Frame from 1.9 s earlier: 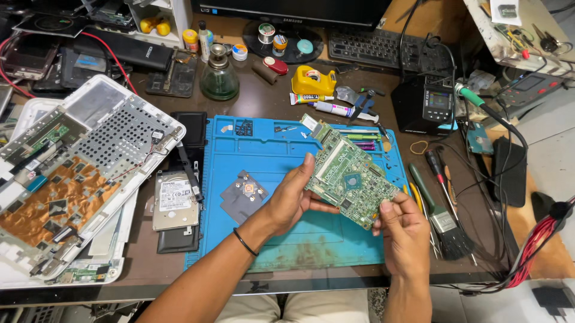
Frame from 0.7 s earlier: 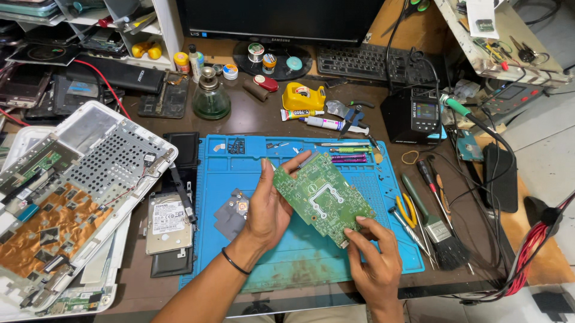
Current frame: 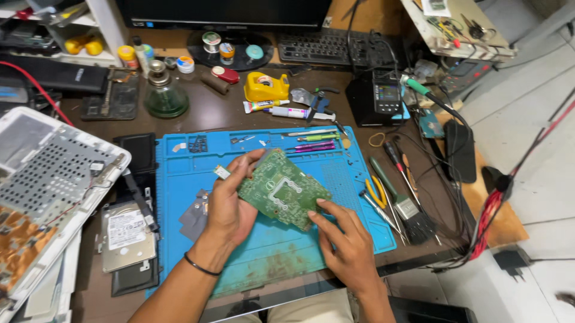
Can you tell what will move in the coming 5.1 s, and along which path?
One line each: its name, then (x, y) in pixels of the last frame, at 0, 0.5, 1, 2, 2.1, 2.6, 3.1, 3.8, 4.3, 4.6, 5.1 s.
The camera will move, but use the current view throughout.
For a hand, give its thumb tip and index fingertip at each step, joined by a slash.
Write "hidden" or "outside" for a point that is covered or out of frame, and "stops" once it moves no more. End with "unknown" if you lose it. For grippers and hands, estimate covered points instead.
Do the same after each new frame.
green-handled paintbrush: (404, 206) (401, 199) (450, 206) (292, 228) (306, 213) (298, 211) (334, 195) (331, 234) (353, 221) (351, 224) (341, 233)
left hand: (246, 164)/(262, 158) (258, 168)/(273, 163) (230, 161)/(268, 156) (246, 172)/(277, 159) (246, 172)/(277, 161) (222, 166)/(281, 162) (218, 168)/(283, 161) (264, 180)/(270, 158) (267, 178)/(276, 157) stops
right hand: (323, 230)/(311, 219) (401, 213)/(412, 197) (450, 215)/(471, 219) (284, 239)/(283, 216) (300, 224)/(302, 200) (290, 223)/(297, 196) (326, 204)/(338, 186) (324, 244)/(323, 227) (349, 227)/(358, 209) (346, 229)/(354, 211) (335, 245)/(336, 221)

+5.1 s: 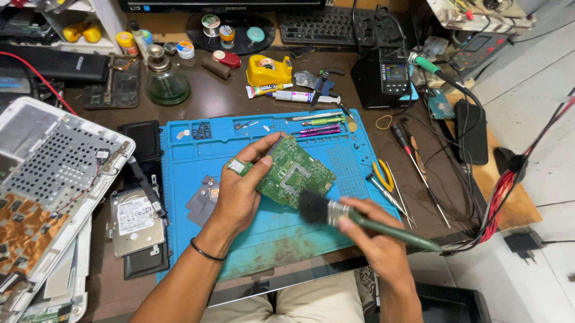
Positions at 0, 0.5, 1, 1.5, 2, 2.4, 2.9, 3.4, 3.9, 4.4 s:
green laptop motherboard: (293, 173) (293, 173) (295, 171) (292, 173) (294, 172) (292, 173) (236, 121) (187, 132) (205, 143) (194, 156)
green-handled paintbrush: (347, 216) (342, 199) (308, 210) (337, 189) (320, 231) (317, 239) (285, 246) (310, 206) (293, 191) (285, 184)
left hand: (272, 164)/(279, 141) (273, 165)/(278, 141) (274, 165)/(282, 141) (272, 163)/(277, 141) (270, 163)/(275, 141) (268, 164)/(271, 140) (177, 127)/(170, 90) (108, 150)/(91, 102) (132, 164)/(113, 118) (111, 186)/(89, 133)
right hand: (341, 228)/(343, 205) (334, 206)/(337, 186) (303, 225)/(300, 207) (331, 195)/(332, 181) (320, 247)/(309, 232) (316, 256)/(310, 239) (290, 255)/(264, 248) (314, 214)/(295, 205) (301, 201)/(277, 181) (265, 187)/(270, 183)

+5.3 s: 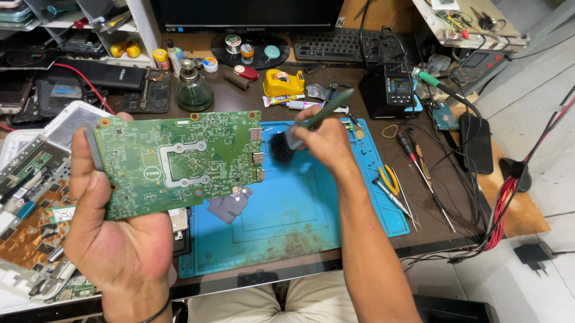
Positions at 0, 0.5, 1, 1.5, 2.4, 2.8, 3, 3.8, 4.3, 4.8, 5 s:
green laptop motherboard: (177, 161) (180, 160) (148, 155) (139, 160) (134, 165) (119, 168) (107, 170) (136, 166) (181, 167) (180, 174) (190, 176)
green-handled paintbrush: (302, 131) (297, 138) (284, 131) (283, 124) (238, 123) (225, 137) (251, 134) (322, 157) (367, 152) (361, 133) (365, 142)
left hand: (100, 186)/(82, 142) (109, 184)/(93, 141) (64, 184)/(39, 138) (52, 193)/(28, 144) (53, 200)/(27, 153) (35, 208)/(9, 161) (24, 211)/outside (65, 202)/(48, 147) (119, 193)/(98, 152) (117, 202)/(98, 163) (131, 199)/(114, 161)
right hand: (296, 136)/(297, 128) (293, 138)/(296, 135) (278, 136)/(281, 132) (279, 128)/(282, 123) (240, 139)/(240, 119) (222, 153)/(222, 143) (249, 147)/(258, 131) (318, 167)/(315, 155) (364, 166)/(362, 159) (357, 144)/(357, 132) (364, 152)/(365, 140)

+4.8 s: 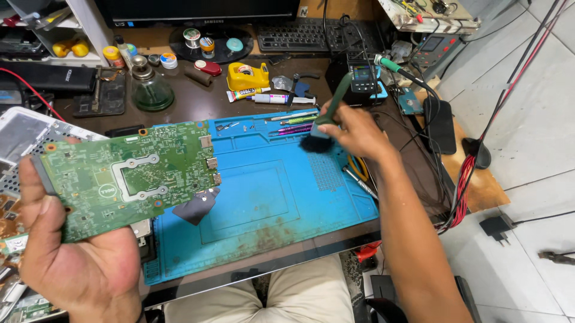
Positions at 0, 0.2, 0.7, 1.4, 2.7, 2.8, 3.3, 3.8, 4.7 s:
green laptop motherboard: (128, 177) (142, 177) (163, 180) (169, 180) (152, 184) (152, 184) (146, 186) (152, 187) (158, 185)
green-handled paintbrush: (325, 122) (329, 131) (343, 149) (341, 162) (319, 117) (320, 120) (300, 119) (295, 111) (272, 117)
left hand: (54, 211)/(28, 171) (71, 207)/(49, 168) (95, 204)/(82, 166) (109, 201)/(97, 167) (87, 208)/(72, 172) (84, 208)/(71, 172) (75, 212)/(62, 174) (83, 213)/(70, 177) (91, 207)/(85, 172)
right hand: (322, 133)/(321, 121) (328, 141)/(329, 128) (344, 158)/(343, 145) (338, 174)/(342, 165) (314, 124)/(320, 115) (314, 129)/(333, 123) (299, 136)/(298, 122) (298, 128)/(304, 113) (282, 134)/(282, 120)

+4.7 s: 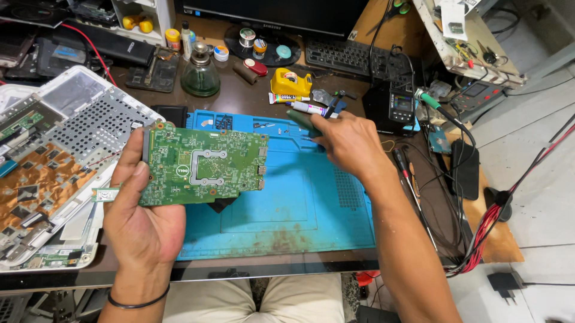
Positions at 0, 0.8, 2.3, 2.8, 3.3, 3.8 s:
green-handled paintbrush: (314, 127) (322, 132) (343, 137) (396, 126) (375, 141) (366, 142)
right hand: (318, 145)/(322, 131) (324, 151)/(326, 137) (344, 152)/(340, 133) (396, 128)/(407, 121) (375, 138)/(386, 141) (367, 143)/(375, 142)

